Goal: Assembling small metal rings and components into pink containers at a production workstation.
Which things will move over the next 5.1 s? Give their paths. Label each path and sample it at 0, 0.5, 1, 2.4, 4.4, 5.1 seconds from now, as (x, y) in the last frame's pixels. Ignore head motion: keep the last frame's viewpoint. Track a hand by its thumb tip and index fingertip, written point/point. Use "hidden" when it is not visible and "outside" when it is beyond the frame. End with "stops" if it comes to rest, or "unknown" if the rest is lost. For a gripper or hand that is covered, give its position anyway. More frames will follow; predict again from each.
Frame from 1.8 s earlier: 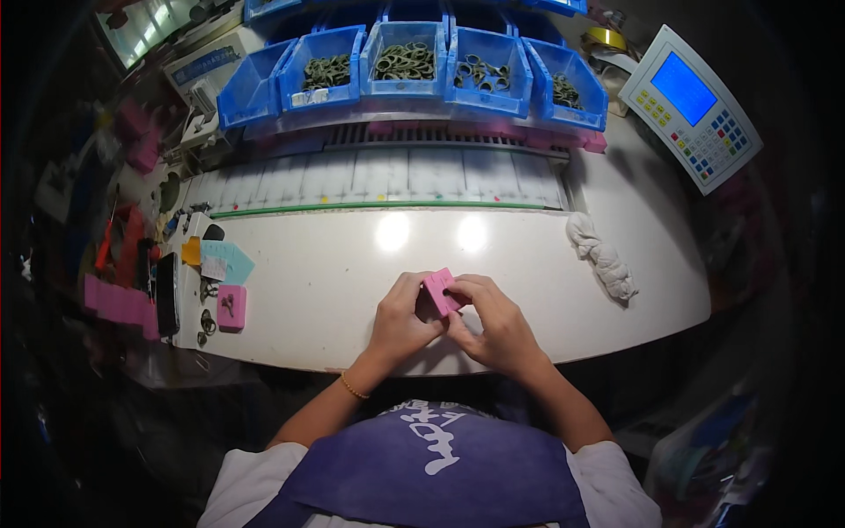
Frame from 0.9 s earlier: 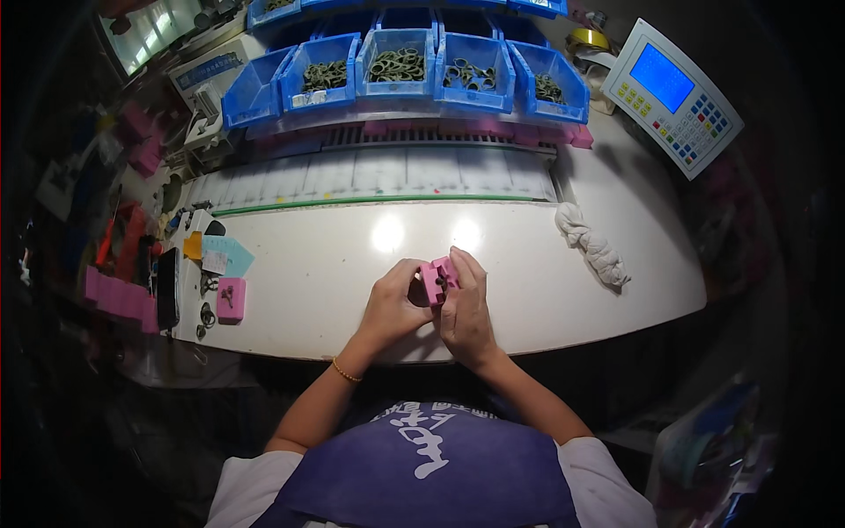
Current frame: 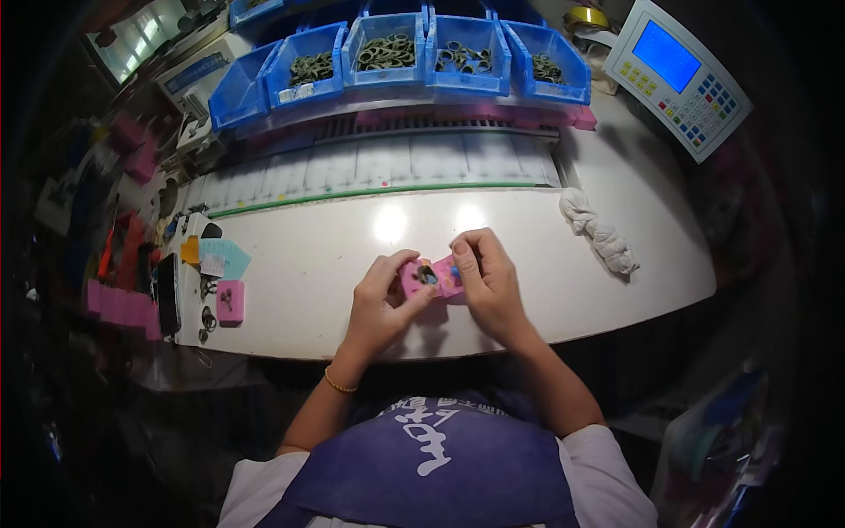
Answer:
pink rubber mold: (432, 277) (452, 269) (458, 263) (439, 259) (455, 281) (455, 281)
dark green ring casting: (425, 273) (444, 267) (446, 264) (457, 242) (457, 266) (447, 275)
left hand: (428, 290)/(415, 257) (435, 264)/(435, 231) (437, 256)/(440, 228) (403, 246)/(406, 231) (464, 289)/(481, 275) (458, 289)/(467, 270)
right hand: (452, 253)/(451, 252) (444, 288)/(444, 272) (445, 276)/(452, 272) (462, 255)/(461, 258) (483, 280)/(483, 261) (463, 288)/(471, 280)

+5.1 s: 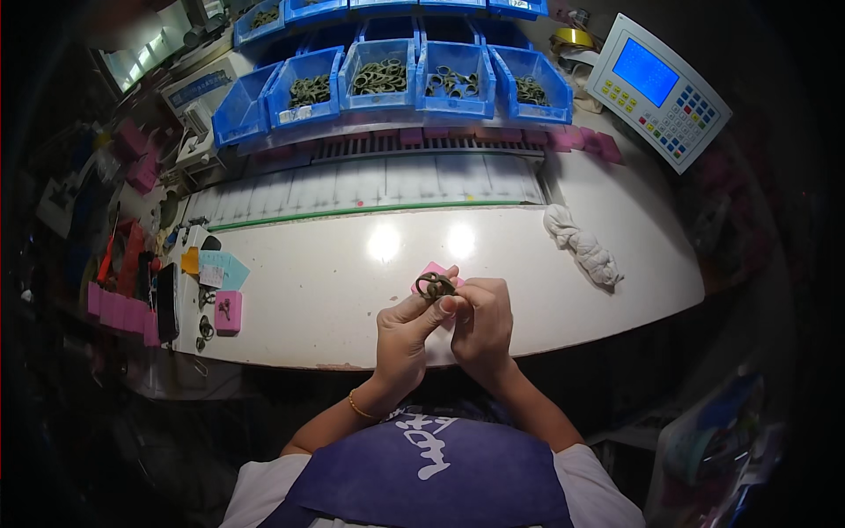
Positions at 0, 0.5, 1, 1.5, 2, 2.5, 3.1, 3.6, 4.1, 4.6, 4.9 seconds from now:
dark green ring casting: (434, 286) (421, 290) (434, 307) (441, 331) (447, 331) (448, 334) (451, 332) (452, 332) (449, 321) stops
left hand: (444, 299)/(454, 282) (429, 307)/(425, 293) (420, 319)/(422, 307) (429, 336)/(435, 321) (436, 338)/(439, 322) stops
right hand: (449, 299)/(456, 291) (418, 389)/(421, 383) (410, 397)/(421, 392) (450, 331)/(446, 310) (455, 329)/(453, 307) (459, 329)/(451, 311) (460, 328)/(456, 310) (459, 329)/(456, 312) (473, 325)/(470, 311) (457, 327)/(458, 321) (460, 325)/(463, 322)

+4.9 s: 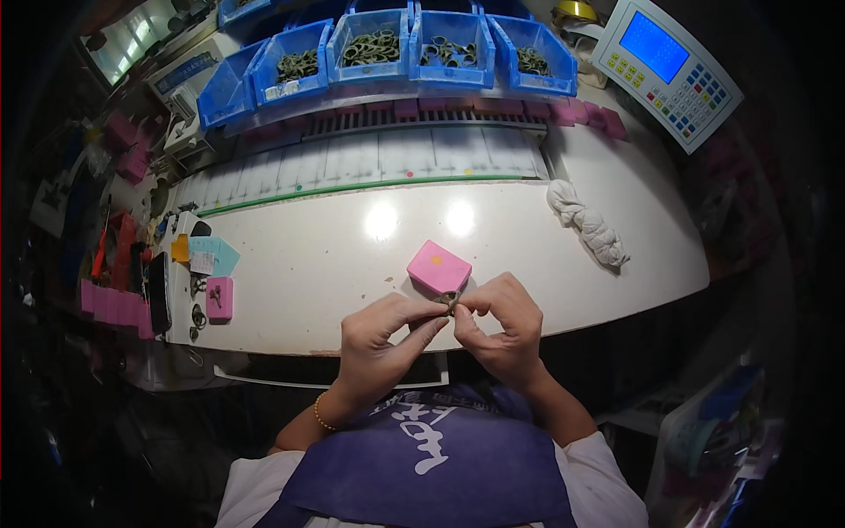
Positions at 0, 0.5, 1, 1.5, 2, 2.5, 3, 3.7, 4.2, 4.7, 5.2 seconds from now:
left hand: (439, 321)/(441, 304) (435, 317)/(438, 298) (436, 321)/(443, 305) (440, 321)/(440, 301) (435, 314)/(429, 282) stops
right hand: (459, 308)/(463, 306) (460, 308)/(463, 291) (461, 305)/(460, 290) (457, 312)/(456, 297) (455, 312)/(450, 293) (455, 316)/(450, 287) (455, 314)/(452, 293) (460, 307)/(450, 288) stops

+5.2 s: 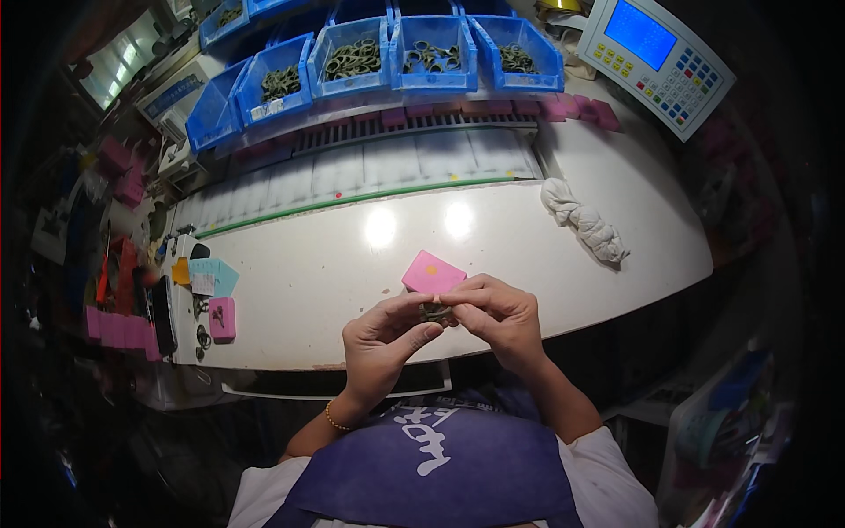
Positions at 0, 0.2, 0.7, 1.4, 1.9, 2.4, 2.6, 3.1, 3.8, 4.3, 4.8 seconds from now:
pink rubber mold: (433, 276) (433, 276) (433, 276) (433, 276) (433, 276) (433, 276) (433, 276) (433, 276) (433, 276) (430, 274) (419, 291)
dark green ring casting: (436, 313) (432, 308) (426, 308) (434, 315) (437, 319) (438, 315) (439, 316) (442, 316) (472, 235) hidden hidden
left hand: (435, 329)/(430, 294) (427, 323)/(429, 293) (427, 327)/(416, 290) (424, 321)/(430, 308) (426, 331)/(429, 317) (429, 328)/(430, 315) (429, 329)/(429, 316) (435, 333)/(434, 318) (428, 312)/(420, 295) (445, 295)/(418, 251) (402, 260)/(402, 255)
right hand: (458, 310)/(442, 297) (457, 311)/(441, 297) (463, 306)/(445, 300) (443, 317)/(437, 297) (446, 318)/(441, 298) (449, 318)/(442, 292) (447, 318)/(443, 291) (455, 314)/(444, 297) (490, 233)/(487, 230) (478, 226)/(475, 184) (444, 324)/(442, 301)

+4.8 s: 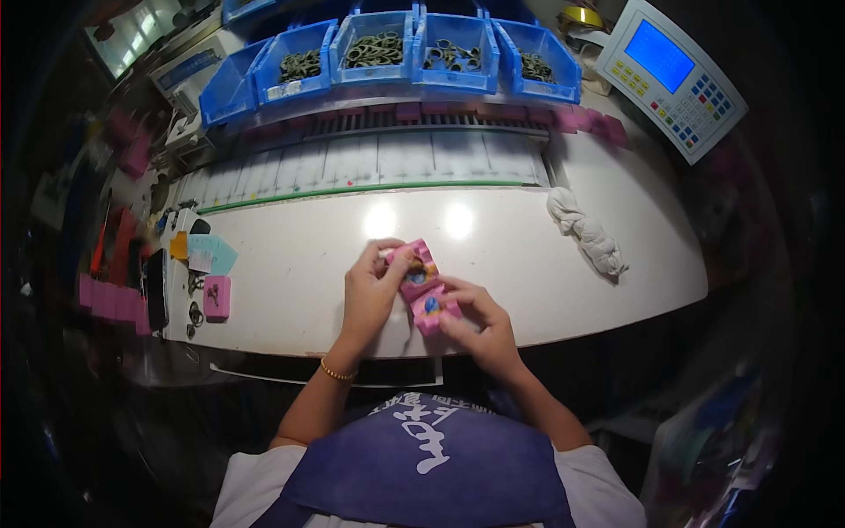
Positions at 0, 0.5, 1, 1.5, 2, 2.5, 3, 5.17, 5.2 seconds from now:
pink rubber mold: (422, 285) (402, 286) (400, 290) (403, 293) (404, 301) (417, 317) (426, 295) (406, 300) (405, 304)
white knotted cloth pouch: (585, 234) (585, 234) (538, 233) (449, 315) (509, 226) stops
left hand: (404, 254)/(405, 249) (425, 334)/(381, 245) (432, 340)/(380, 247) (430, 334)/(381, 241) (424, 310)/(364, 243) (442, 313)/(434, 289) (446, 310)/(432, 287) (394, 250)/(394, 268) (395, 256)/(391, 268)
right hand: (441, 321)/(441, 298) (453, 333)/(448, 308) (555, 268)/(540, 225) (480, 339)/(443, 317) (408, 258)/(405, 241) (420, 245)/(416, 247) (431, 240)/(434, 242) (424, 322)/(412, 301) (424, 323)/(411, 302)

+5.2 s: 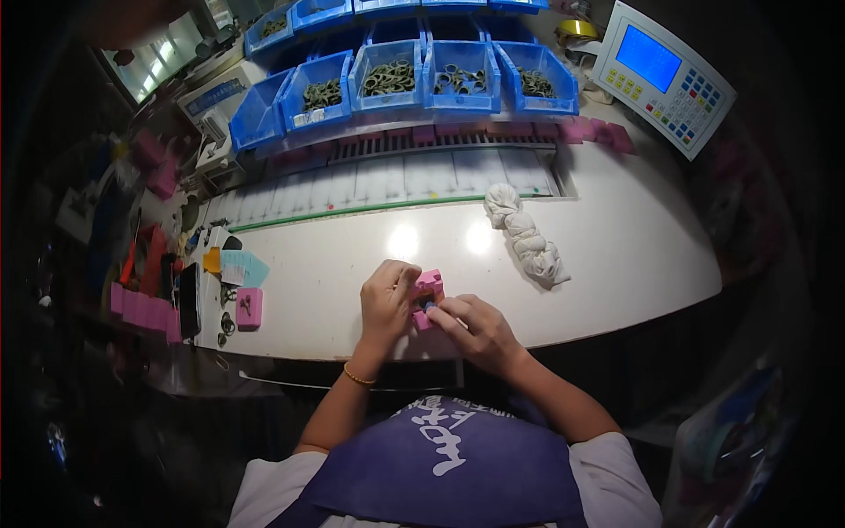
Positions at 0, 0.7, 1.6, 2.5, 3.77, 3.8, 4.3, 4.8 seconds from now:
pink rubber mold: (426, 300) (423, 298) (425, 303) (436, 309) (441, 303) (441, 302) (406, 291) (343, 201)
white knotted cloth pouch: (524, 235) (524, 235) (524, 235) (524, 235) (524, 235) (524, 235) (511, 224) (618, 247)
left hand: (418, 265)/(415, 278) (419, 286)/(417, 295) (430, 320)/(423, 288) (431, 325)/(438, 291) (432, 319)/(438, 286) (431, 317)/(436, 285) (411, 313)/(402, 269) (356, 209)/(330, 203)
right hand: (446, 326)/(434, 305) (444, 319)/(430, 304) (455, 313)/(444, 283) (444, 320)/(445, 293) (431, 316)/(444, 288) (433, 314)/(442, 286) (517, 241)/(511, 218) (570, 269)/(567, 252)

